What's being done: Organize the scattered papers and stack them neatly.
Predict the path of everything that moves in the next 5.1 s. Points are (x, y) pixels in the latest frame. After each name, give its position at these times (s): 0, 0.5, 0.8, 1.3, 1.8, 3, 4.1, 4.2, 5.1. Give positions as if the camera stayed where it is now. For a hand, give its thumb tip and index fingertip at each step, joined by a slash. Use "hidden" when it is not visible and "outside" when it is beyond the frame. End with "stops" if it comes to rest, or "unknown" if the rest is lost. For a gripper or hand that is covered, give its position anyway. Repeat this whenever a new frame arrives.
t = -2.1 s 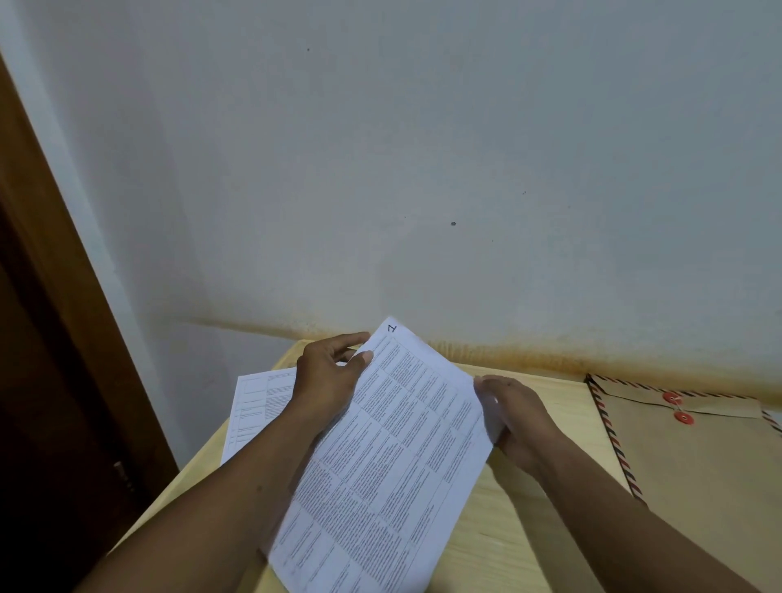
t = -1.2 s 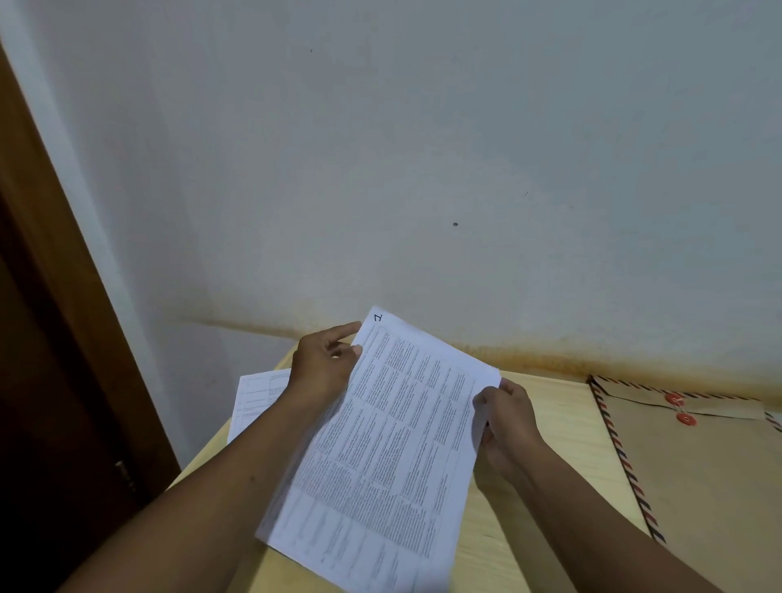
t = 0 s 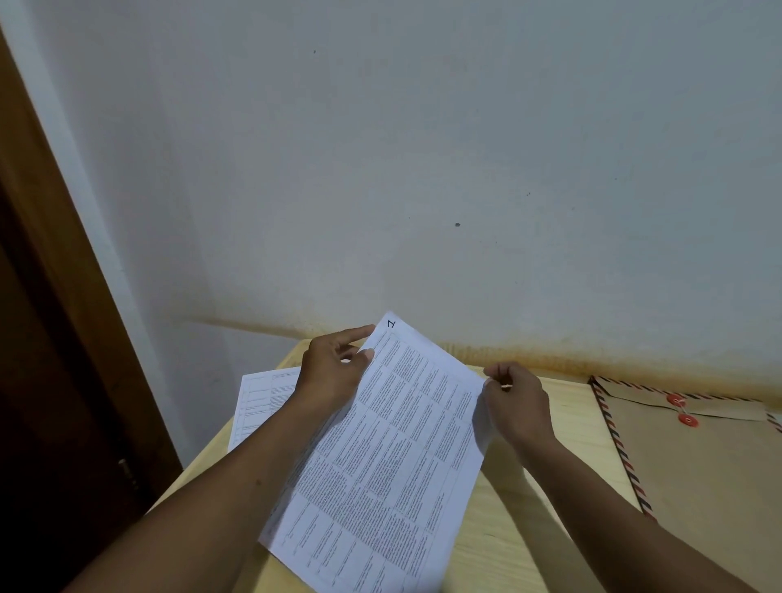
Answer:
stack of printed papers marked 1: (384, 462) (398, 487) (399, 486) (397, 490) (397, 490) (400, 453) (399, 440) (399, 440) (393, 473)
left hand: (371, 351)/(374, 325) (404, 370)/(413, 348) (402, 373)/(409, 349) (402, 375)/(409, 353) (400, 368)/(407, 351) (378, 346)/(379, 319) (364, 340)/(362, 308) (365, 339)/(364, 308) (395, 359)/(401, 336)
right hand: (494, 383)/(483, 372) (461, 366)/(447, 359) (460, 363)/(446, 361) (458, 367)/(441, 366) (458, 366)/(437, 363) (502, 400)/(492, 367) (485, 402)/(473, 381) (487, 404)/(477, 381) (457, 354)/(440, 355)

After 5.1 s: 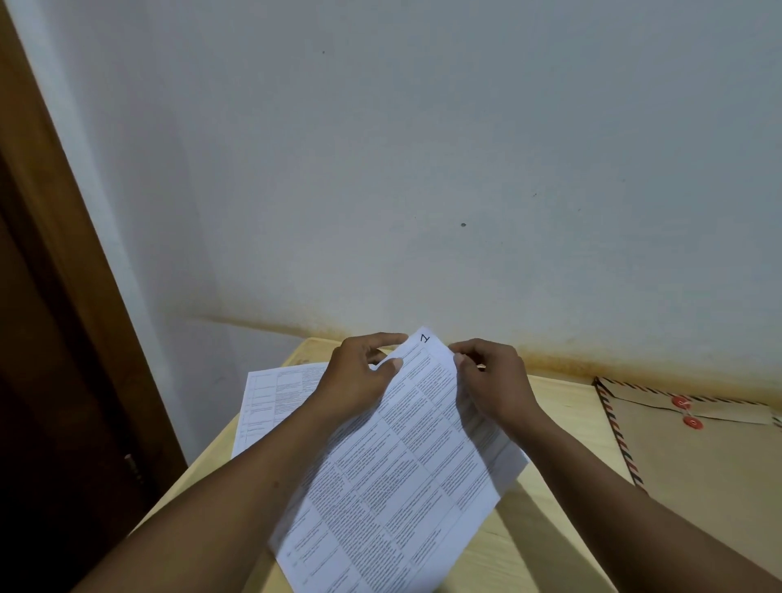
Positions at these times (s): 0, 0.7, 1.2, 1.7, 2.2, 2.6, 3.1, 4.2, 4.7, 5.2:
stack of printed papers marked 1: (397, 471) (352, 514) (326, 522) (330, 519) (338, 514) (350, 498) (377, 502) (383, 485) (384, 486) (385, 461)
single printed paper sheet: (282, 401) (282, 401) (383, 385) (409, 401) (414, 397) (435, 404) (444, 393) hidden hidden hidden
left hand: (400, 358)/(407, 335) (356, 391)/(362, 375) (338, 400)/(348, 386) (344, 400)/(354, 385) (355, 396)/(365, 381) (363, 386)/(371, 371) (381, 393)/(390, 377) (389, 375)/(394, 360) (389, 377)/(396, 360) (373, 353)/(376, 335)
right hand: (462, 354)/(445, 354) (418, 391)/(401, 401) (417, 418)/(425, 413) (431, 428)/(440, 403) (425, 426)/(443, 387) (459, 423)/(460, 400) (468, 422)/(451, 402) (437, 406)/(426, 411) (435, 401)/(437, 428) (479, 406)/(478, 391)

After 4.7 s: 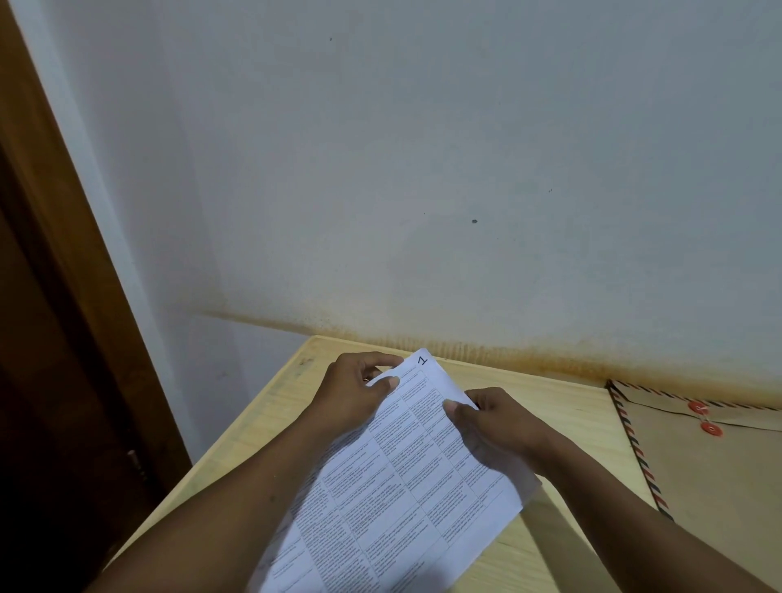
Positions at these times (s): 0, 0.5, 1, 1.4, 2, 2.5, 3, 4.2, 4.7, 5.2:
stack of printed papers marked 1: (391, 492) (392, 465) (393, 460) (400, 448) (394, 445) (392, 455) (403, 485) (401, 464) (400, 455) (396, 460)
left hand: (396, 378)/(403, 361) (380, 354)/(383, 335) (371, 352)/(376, 331) (364, 349)/(368, 324) (357, 356)/(368, 323) (367, 356)/(374, 327) (399, 378)/(421, 352) (381, 360)/(392, 337) (374, 356)/(389, 329) (371, 356)/(379, 335)
right hand: (444, 404)/(445, 432) (489, 409)/(487, 393) (499, 413)/(497, 382) (486, 417)/(498, 389) (484, 423)/(491, 391) (495, 397)/(517, 371) (477, 371)/(454, 368) (504, 370)/(499, 393) (507, 405)/(514, 375) (509, 403)/(517, 372)

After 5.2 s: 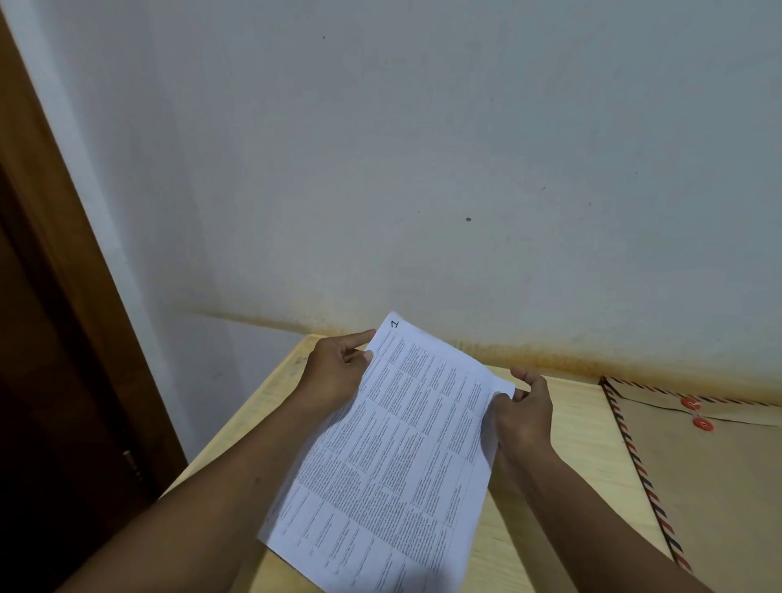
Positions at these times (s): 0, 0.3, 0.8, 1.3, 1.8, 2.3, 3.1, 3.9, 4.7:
stack of printed papers marked 1: (391, 457) (400, 446) (395, 443) (396, 447) (391, 440) (390, 445) (401, 490) (409, 500) (409, 503)
left hand: (366, 354)/(374, 333) (354, 347)/(365, 321) (358, 354)/(368, 320) (358, 349)/(362, 319) (356, 339)/(358, 314) (353, 342)/(355, 316) (402, 373)/(422, 354) (415, 371)/(427, 357) (416, 373)/(425, 357)
right hand: (503, 400)/(511, 369) (497, 395)/(510, 370) (490, 408)/(497, 377) (497, 413)/(490, 383) (490, 412)/(486, 383) (487, 408)/(477, 377) (456, 355)/(437, 353) (461, 362)/(448, 367) (460, 366)/(442, 358)

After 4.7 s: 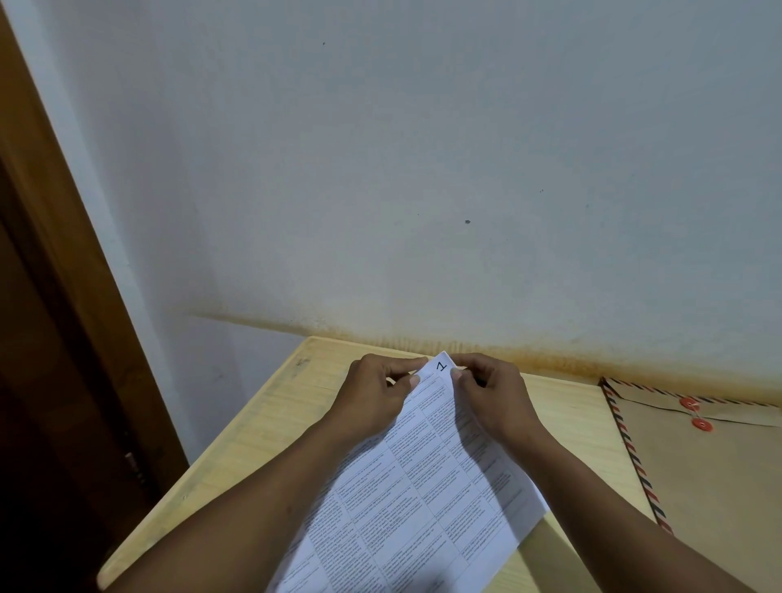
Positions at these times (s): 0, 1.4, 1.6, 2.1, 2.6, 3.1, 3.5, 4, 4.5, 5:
stack of printed papers marked 1: (409, 504) (409, 484) (403, 465) (404, 455) (410, 442) (404, 419) (399, 423) (398, 482) (405, 473) (421, 437)
left hand: (416, 374)/(425, 358) (405, 368)/(413, 351) (391, 351)/(399, 333) (383, 356)/(390, 327) (380, 353)/(385, 315) (368, 331)/(366, 296) (363, 332)/(367, 294) (402, 379)/(424, 351) (406, 368)/(426, 340) (420, 318)/(429, 300)
right hand: (459, 367)/(442, 359) (480, 376)/(451, 359) (497, 377)/(489, 368) (500, 411)/(493, 389) (491, 413)/(486, 390) (475, 415)/(467, 387) (477, 416)/(468, 392) (472, 368)/(464, 356) (470, 360)/(462, 350) (473, 320)/(466, 310)

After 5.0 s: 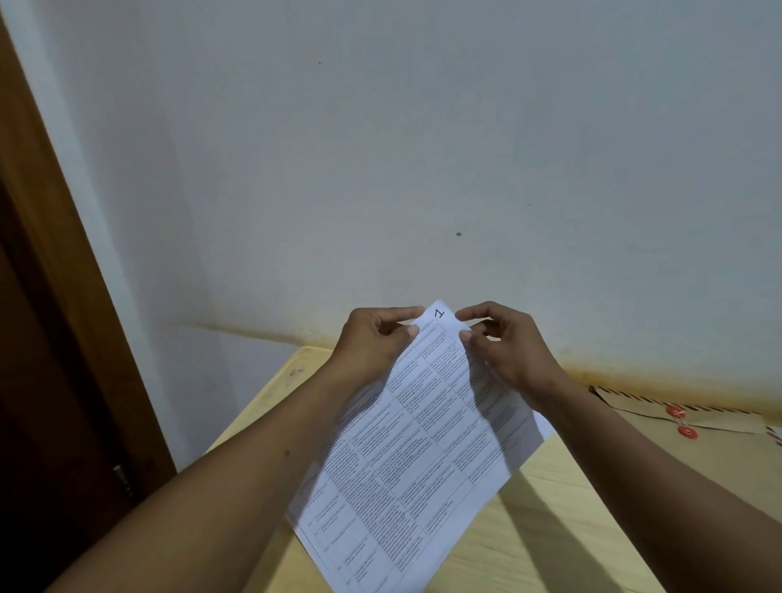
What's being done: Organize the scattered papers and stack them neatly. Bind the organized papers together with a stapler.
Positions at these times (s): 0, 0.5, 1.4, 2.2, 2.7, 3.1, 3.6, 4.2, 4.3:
stack of printed papers marked 1: (413, 446) (458, 517) outside (553, 559) (498, 524) (499, 509) (503, 505) (511, 506) (512, 506)
light blue stapler: hidden hidden outside (715, 448) (617, 388) (600, 370) (590, 371) (582, 372) (578, 372)
left hand: (413, 329)/(421, 311) (482, 381)/(489, 369) (660, 488)/(676, 480) (610, 413)/(630, 409) (531, 386)/(542, 371) (520, 375)/(527, 357) (515, 374)/(520, 357) (520, 373)/(528, 354) (520, 374)/(530, 355)
right hand: (464, 330)/(457, 320) (532, 408)/(526, 397) outside (706, 443)/(681, 457) (620, 373)/(593, 395) (580, 356)/(569, 373) (572, 361)/(566, 367) (566, 364)/(555, 371) (564, 363)/(550, 371)

